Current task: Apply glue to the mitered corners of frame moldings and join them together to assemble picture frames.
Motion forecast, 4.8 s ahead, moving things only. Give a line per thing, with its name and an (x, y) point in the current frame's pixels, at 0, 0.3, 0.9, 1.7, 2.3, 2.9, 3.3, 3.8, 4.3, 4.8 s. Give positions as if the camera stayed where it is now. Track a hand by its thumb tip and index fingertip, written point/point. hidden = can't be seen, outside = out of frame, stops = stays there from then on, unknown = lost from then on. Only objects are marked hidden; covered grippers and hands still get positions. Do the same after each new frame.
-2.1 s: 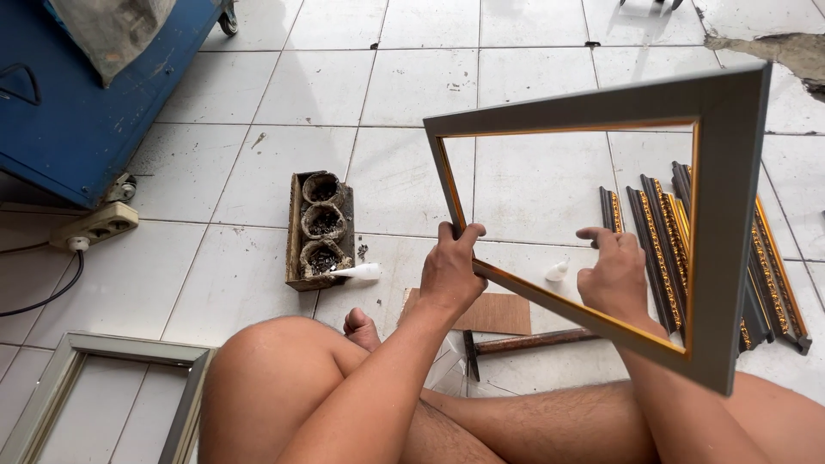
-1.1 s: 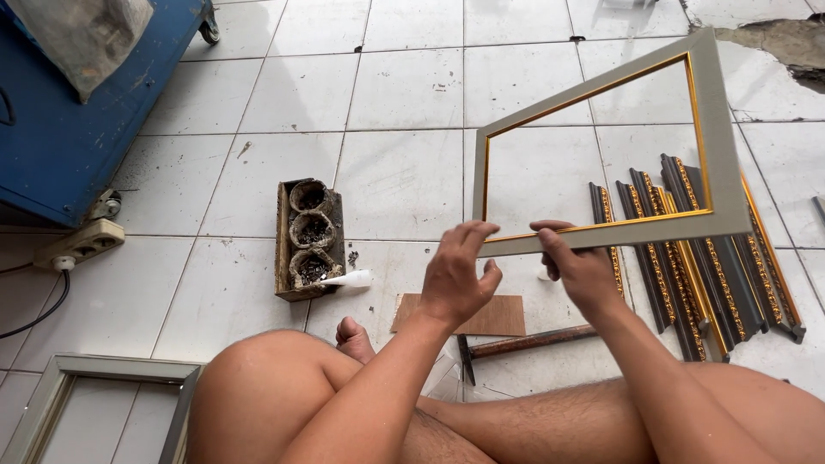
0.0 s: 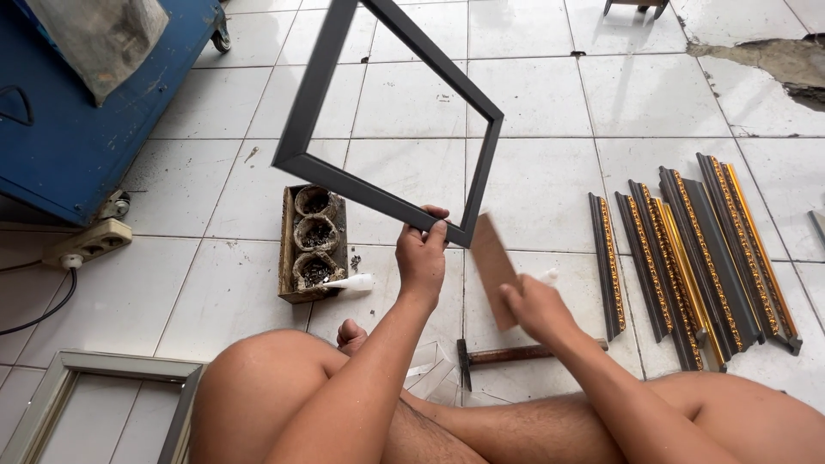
grey picture frame with gold trim: (402, 116) (420, 121) (456, 135) (390, 160) (420, 204) stops
small plywood piece: (495, 271) (582, 180) (535, 190) (489, 285) stops
white glue bottle: (549, 276) (549, 276) (549, 276) (549, 276) (549, 268) (518, 279) stops
left hand: (439, 223)/(444, 214) (453, 227)/(457, 219) (476, 240)/(481, 232) (433, 221)/(430, 214) (443, 239)/(444, 236) stops
right hand: (505, 292)/(512, 290) (543, 235)/(544, 235) (520, 243)/(520, 242) (576, 254)/(578, 241) (539, 268)/(539, 267) (501, 286)/(506, 284) stops

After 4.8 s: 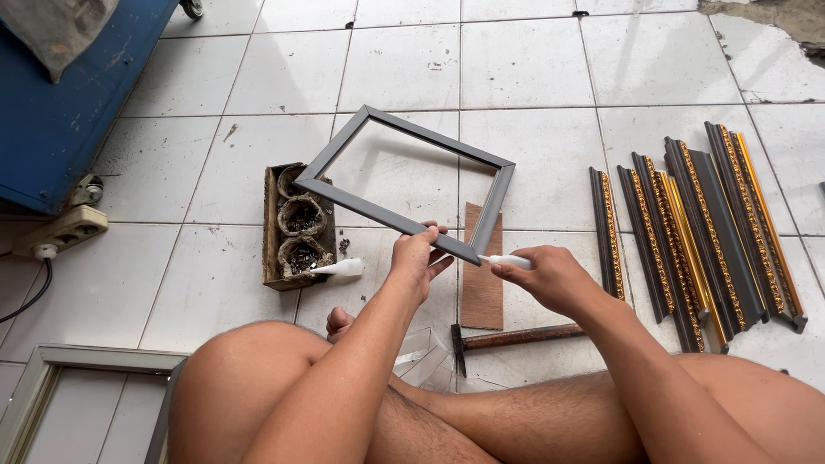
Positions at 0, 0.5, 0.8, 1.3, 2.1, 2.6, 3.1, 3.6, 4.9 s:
grey picture frame with gold trim: (411, 183) (412, 183) (411, 186) (386, 170) (378, 181) (384, 170) (424, 124) (507, 198) (458, 186)
small plywood piece: (482, 272) (482, 272) (482, 272) (482, 272) (473, 277) (449, 311) (458, 316) stops
white glue bottle: (512, 262) (526, 256) (551, 250) (552, 268) stops
wooden-handled hammer: (520, 336) (520, 336) (520, 336) (520, 336) (520, 336) (526, 362) stops
left hand: (436, 227)/(435, 223) (437, 226)/(436, 222) (436, 221)/(436, 219) (419, 215)/(422, 212) (413, 225)/(416, 222) (423, 226)/(422, 222) (400, 235)/(404, 225) (421, 258)/(430, 241) (392, 214)/(412, 222)
right hand: (494, 271)/(502, 271) (509, 253)/(519, 254) (546, 258)/(551, 241) (516, 306)/(523, 291) (491, 329)/(478, 303) (494, 337)/(481, 346) (529, 247)/(501, 244) (649, 189)/(562, 193) (524, 241)/(514, 249)

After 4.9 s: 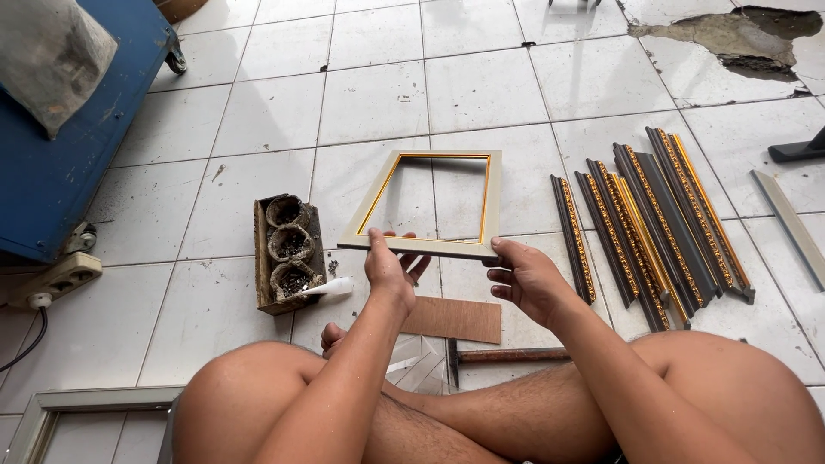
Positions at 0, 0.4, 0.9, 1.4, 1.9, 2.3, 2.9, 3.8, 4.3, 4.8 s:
grey picture frame with gold trim: (429, 200) (446, 181) (492, 121) (532, 130) (567, 144) (565, 141) (572, 155) (552, 212) (576, 255) (578, 301)
white glue bottle: (522, 267) (522, 267) (522, 267) (522, 267) (522, 267) (522, 267) (522, 267) (522, 267) (530, 263) (491, 269)
left hand: (372, 231)/(391, 237) (453, 231)/(445, 229) (448, 222)/(430, 211) (447, 240)/(426, 214) (448, 253)/(460, 211) (445, 239)/(456, 207) (451, 270)/(460, 210) (442, 283)/(441, 251) (446, 282)/(446, 257) (453, 276)/(452, 253)
right hand: (492, 243)/(485, 252) (483, 243)/(481, 232) (493, 225)/(492, 208) (479, 256)/(487, 244) (482, 257)/(486, 245) (480, 252)/(483, 240) (478, 261)/(481, 250) (534, 249)/(523, 221) (519, 267)/(519, 256) (488, 285)/(490, 292)

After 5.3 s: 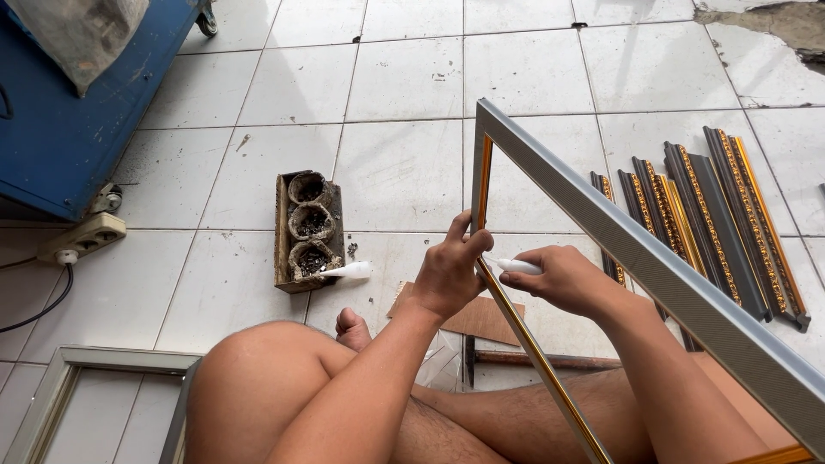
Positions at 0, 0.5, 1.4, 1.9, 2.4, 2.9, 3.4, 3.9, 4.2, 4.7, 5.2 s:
grey picture frame with gold trim: (619, 322) (622, 324) (619, 323) (621, 324) (609, 294) (402, 308) (362, 312) stops
white glue bottle: (520, 267) (520, 266) (517, 265) (517, 265) (529, 257) stops
left hand: (485, 270)/(487, 250) (487, 272)/(491, 251) (486, 272)/(488, 252) (485, 271)/(487, 251) (485, 267)/(479, 246) (487, 261)/(465, 239) (497, 262)/(473, 242) (498, 258)/(478, 242) (504, 261)/(475, 243) (498, 259)/(473, 242) (495, 258)/(472, 241)
right hand: (505, 279)/(510, 281) (498, 278)/(510, 278) (499, 274)/(512, 280) (498, 275)/(511, 281) (504, 263)/(515, 273) (503, 243)/(524, 279) (498, 253)/(530, 284) (496, 257)/(518, 284) (494, 258)/(511, 275) (494, 254)/(507, 268) (500, 252)/(510, 267)

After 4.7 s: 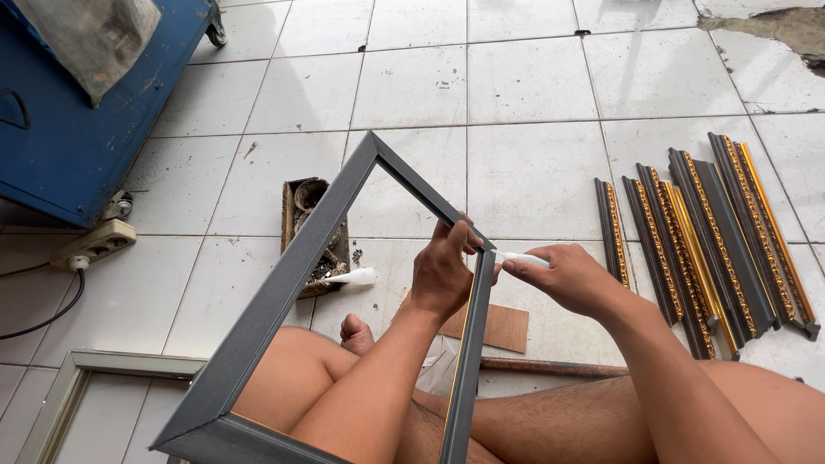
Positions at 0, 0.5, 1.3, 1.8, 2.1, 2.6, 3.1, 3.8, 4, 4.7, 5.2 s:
grey picture frame with gold trim: (365, 317) (364, 318) (367, 319) (365, 319) (362, 321) (414, 286) (560, 153) (485, 199) (474, 192) stops
white glue bottle: (527, 260) (529, 260) (530, 260) (550, 240) (550, 267) (555, 247) (555, 247) (555, 247) (555, 247) (565, 262) (566, 271)
left hand: (501, 264)/(477, 248) (499, 264)/(476, 247) (500, 265)/(477, 250) (496, 262)/(472, 245) (495, 262)/(469, 242) (470, 263)/(460, 253) (476, 215)/(456, 212) (467, 246)/(461, 264) (439, 232)/(442, 245) (453, 249)/(439, 251) (460, 256)/(449, 256)
right hand: (498, 260)/(510, 274) (503, 258)/(514, 272) (501, 255)/(529, 286) (541, 240)/(537, 246) (547, 283)/(547, 265) (464, 308)/(464, 258) (560, 215)/(527, 226) (522, 230)/(515, 268) (556, 236)/(558, 232) (556, 270)/(565, 255) (558, 276)/(567, 263)

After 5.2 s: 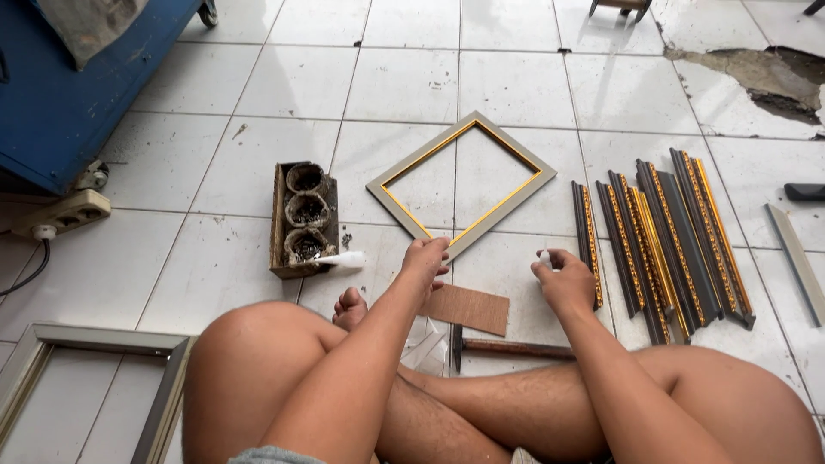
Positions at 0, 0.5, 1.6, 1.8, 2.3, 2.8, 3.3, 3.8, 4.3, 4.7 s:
grey picture frame with gold trim: (462, 184) (463, 186) (459, 185) (459, 185) (465, 182) (475, 186) (520, 208) (452, 202) (477, 209) (474, 179)
white glue bottle: (545, 260) (549, 262) (543, 282) (523, 292) stops
left hand: (447, 242)/(436, 244) (446, 242)/(434, 243) (442, 292)/(441, 290) (441, 289)/(439, 292) (453, 278)/(451, 246) (472, 273)/(474, 234) (442, 267)/(462, 244) (465, 226)/(466, 250) (444, 246)/(446, 248) (403, 201)/(412, 219)
right hand: (536, 266)/(545, 255) (540, 264)/(547, 254) (550, 301)/(558, 287) (529, 309)/(534, 307) (521, 286)/(531, 292) (497, 236)/(490, 259) (552, 224)/(538, 227) (502, 257)/(492, 266) (581, 231)/(568, 248) (518, 243)/(512, 247)

